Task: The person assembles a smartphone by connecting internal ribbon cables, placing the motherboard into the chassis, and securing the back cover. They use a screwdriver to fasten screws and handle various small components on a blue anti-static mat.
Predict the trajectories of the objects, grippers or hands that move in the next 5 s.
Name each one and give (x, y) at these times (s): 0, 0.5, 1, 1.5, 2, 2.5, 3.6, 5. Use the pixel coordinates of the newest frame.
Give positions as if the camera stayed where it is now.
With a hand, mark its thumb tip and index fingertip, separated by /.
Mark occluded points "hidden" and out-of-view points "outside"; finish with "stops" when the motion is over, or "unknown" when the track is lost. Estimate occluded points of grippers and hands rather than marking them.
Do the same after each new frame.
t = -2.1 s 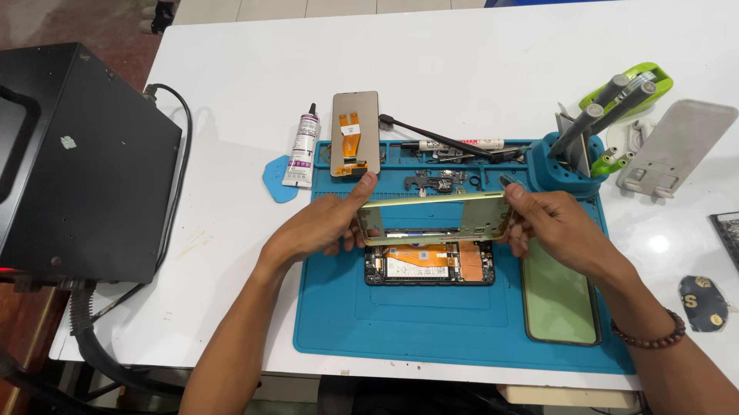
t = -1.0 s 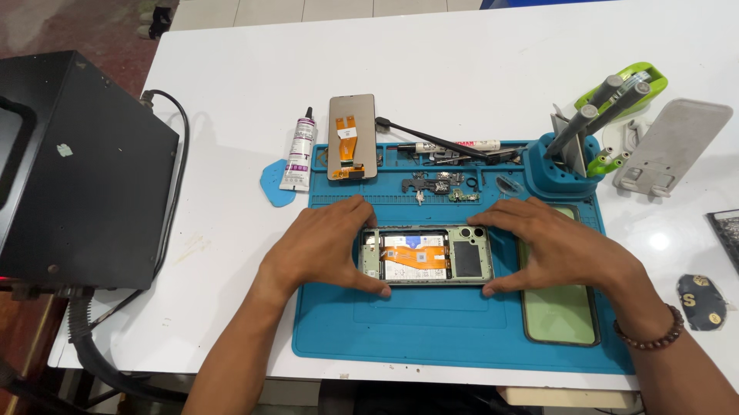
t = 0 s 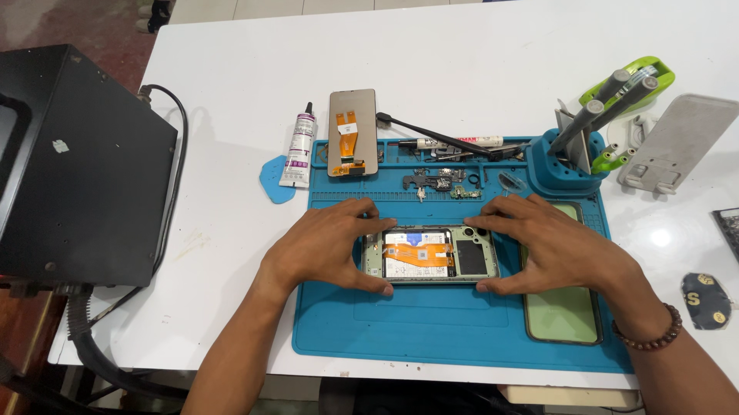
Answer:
left hand: (385, 301)/(386, 225) (388, 301)/(389, 224) (413, 289)/(412, 228) (413, 296)/(412, 232) (396, 281)/(412, 228) (357, 285)/(366, 233) (373, 291)/(396, 259) (359, 297)/(397, 248)
right hand: (481, 295)/(468, 221) (478, 298)/(467, 220) (472, 295)/(456, 223) (466, 305)/(455, 225) (469, 305)/(454, 226) (463, 302)/(454, 226) (433, 293)/(416, 254) (433, 293)/(425, 254)

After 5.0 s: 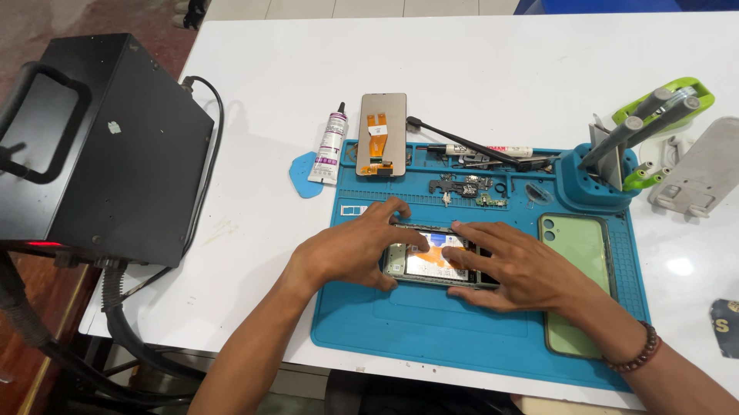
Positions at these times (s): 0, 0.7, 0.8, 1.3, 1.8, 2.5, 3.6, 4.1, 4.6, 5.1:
light green phone midframe: (448, 258) (446, 258) (446, 258) (466, 244) (495, 239) (528, 213) (550, 224) stops
small black speaker cover: (453, 187) (453, 187) (453, 187) (453, 187) (453, 187) (453, 187) (447, 201) (450, 205) (441, 200) (449, 203)
left hand: (384, 293)/(425, 248) (387, 295)/(424, 249) (387, 295)/(424, 248) (411, 289)/(436, 198) (428, 192)/(429, 176) (444, 197)/(435, 192) (446, 215)/(443, 198) (443, 216)/(440, 208) (433, 212)/(430, 206) (444, 216)/(438, 210)
right hand: (456, 295)/(451, 256) (458, 299)/(453, 232) (460, 300)/(453, 230) (481, 292)/(473, 214) (507, 282)/(494, 204) (511, 253)/(560, 174) (466, 193)/(460, 181) (473, 207)/(460, 194) (470, 218)/(463, 202) (462, 215)/(461, 203)

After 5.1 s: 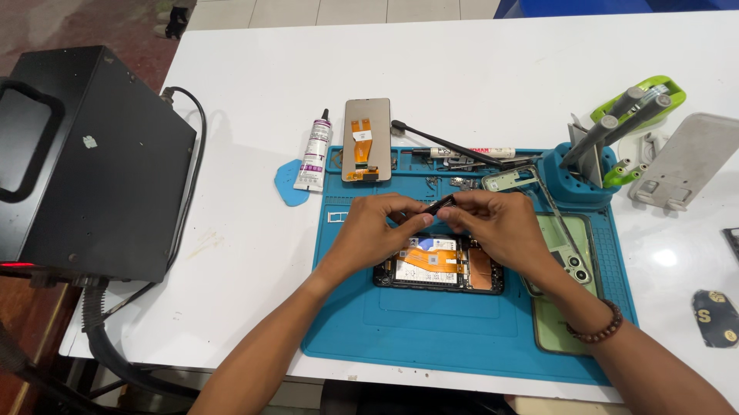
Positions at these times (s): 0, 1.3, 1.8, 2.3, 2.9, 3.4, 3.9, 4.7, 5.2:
small black speaker cover: (436, 206) (441, 214) (429, 227) (389, 239) (380, 256) stops
left hand: (430, 220)/(425, 214) (423, 221)/(429, 217) (427, 230)/(429, 215) (389, 236)/(398, 219) (379, 247)/(388, 232) (383, 249)/(384, 233) (384, 249)/(381, 238) (380, 249)/(383, 239) (374, 289)/(380, 243)
right hand: (449, 218)/(448, 206) (466, 218)/(458, 206) (455, 239)/(448, 203) (449, 242)/(446, 229) (442, 247)/(438, 237) (439, 249)/(436, 239) (438, 250)/(434, 240) (413, 305)/(393, 277) (404, 307)/(385, 283)

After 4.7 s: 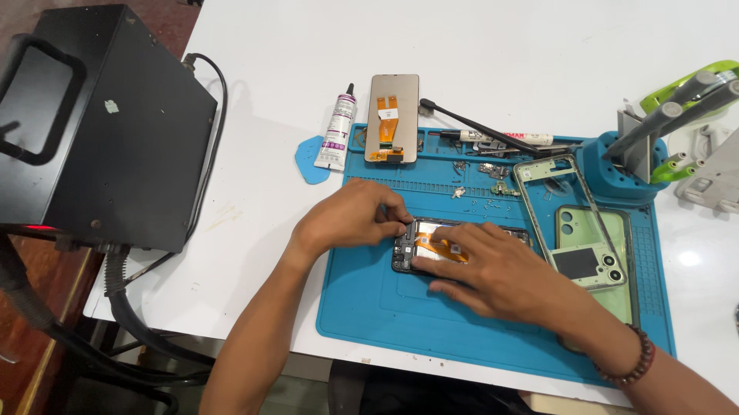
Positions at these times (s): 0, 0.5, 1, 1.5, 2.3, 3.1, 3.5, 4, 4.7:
left hand: (404, 232)/(408, 222) (395, 272)/(403, 226) (408, 213)/(403, 212) (405, 222)/(399, 218) (400, 252)/(397, 218) (400, 262)/(401, 220) (399, 268)/(401, 219) (400, 273)/(402, 217) (401, 241)/(404, 216)
right hand: (436, 291)/(417, 262) (427, 293)/(407, 267) (432, 289)/(418, 259) (429, 294)/(410, 267) (425, 289)/(407, 264) (435, 291)/(415, 268) (433, 293)/(417, 269) (435, 292)/(416, 270) (444, 273)/(439, 249)

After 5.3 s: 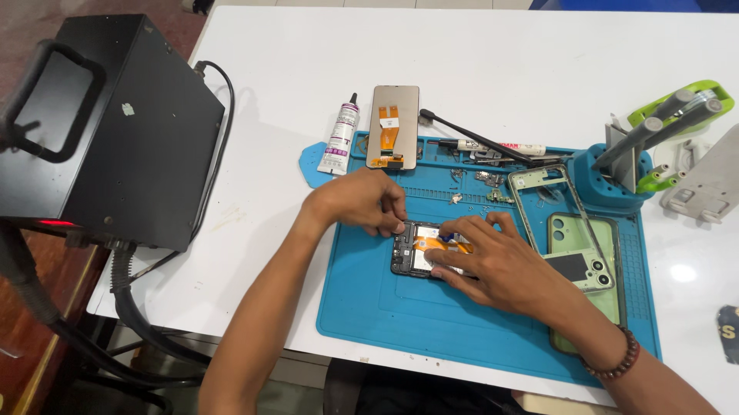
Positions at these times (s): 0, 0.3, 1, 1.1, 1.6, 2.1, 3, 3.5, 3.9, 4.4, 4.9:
open phone chassis with battery and orange ribbon: (455, 255) (455, 255) (455, 255) (455, 255) (455, 255) (455, 255) (455, 255) (448, 258) (436, 254) (375, 232) (338, 221)
small black speaker cover: (403, 248) (402, 249) (404, 246) (405, 245) (406, 247) (403, 251) (401, 251) (392, 251) (383, 254) (326, 263) (311, 276)
left hand: (400, 229)/(396, 224) (397, 235)/(395, 225) (402, 229)/(396, 220) (401, 228)/(399, 217) (396, 234)/(395, 225) (399, 235)/(396, 224) (405, 238)/(407, 212) (399, 290)/(401, 213) (390, 293)/(394, 222) (342, 243)/(353, 232) (309, 253)/(318, 238)
right hand: (438, 277)/(432, 259) (439, 279)/(432, 263) (439, 282)/(425, 267) (440, 282)/(427, 265) (441, 281)/(430, 266) (439, 282)/(428, 267) (436, 272)/(425, 226) (442, 295)/(427, 199) (442, 292)/(422, 221) (393, 273)/(331, 210) (350, 177)/(352, 171)

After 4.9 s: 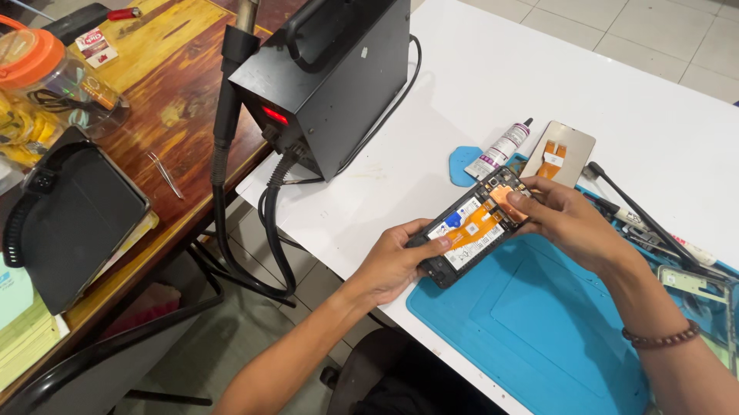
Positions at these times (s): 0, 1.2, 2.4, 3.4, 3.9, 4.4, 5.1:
open phone chassis with battery and orange ribbon: (472, 227) (476, 233) (480, 248) (485, 236) (493, 242) (492, 233) (485, 246)
small black speaker cover: (432, 261) (455, 285) (468, 302) (430, 245) (435, 240) (440, 262) (470, 300)
left hand: (445, 240)/(452, 233) (443, 240)/(461, 234) (463, 259)/(468, 258) (451, 251)/(448, 233) (455, 249)/(457, 236) (447, 255)/(455, 243) (463, 265)/(471, 246)
right hand: (514, 195)/(507, 190) (505, 201)/(496, 189) (502, 209)/(491, 211) (529, 224)/(520, 200) (538, 236)/(524, 222) (538, 214)/(524, 200) (513, 223)/(500, 210)

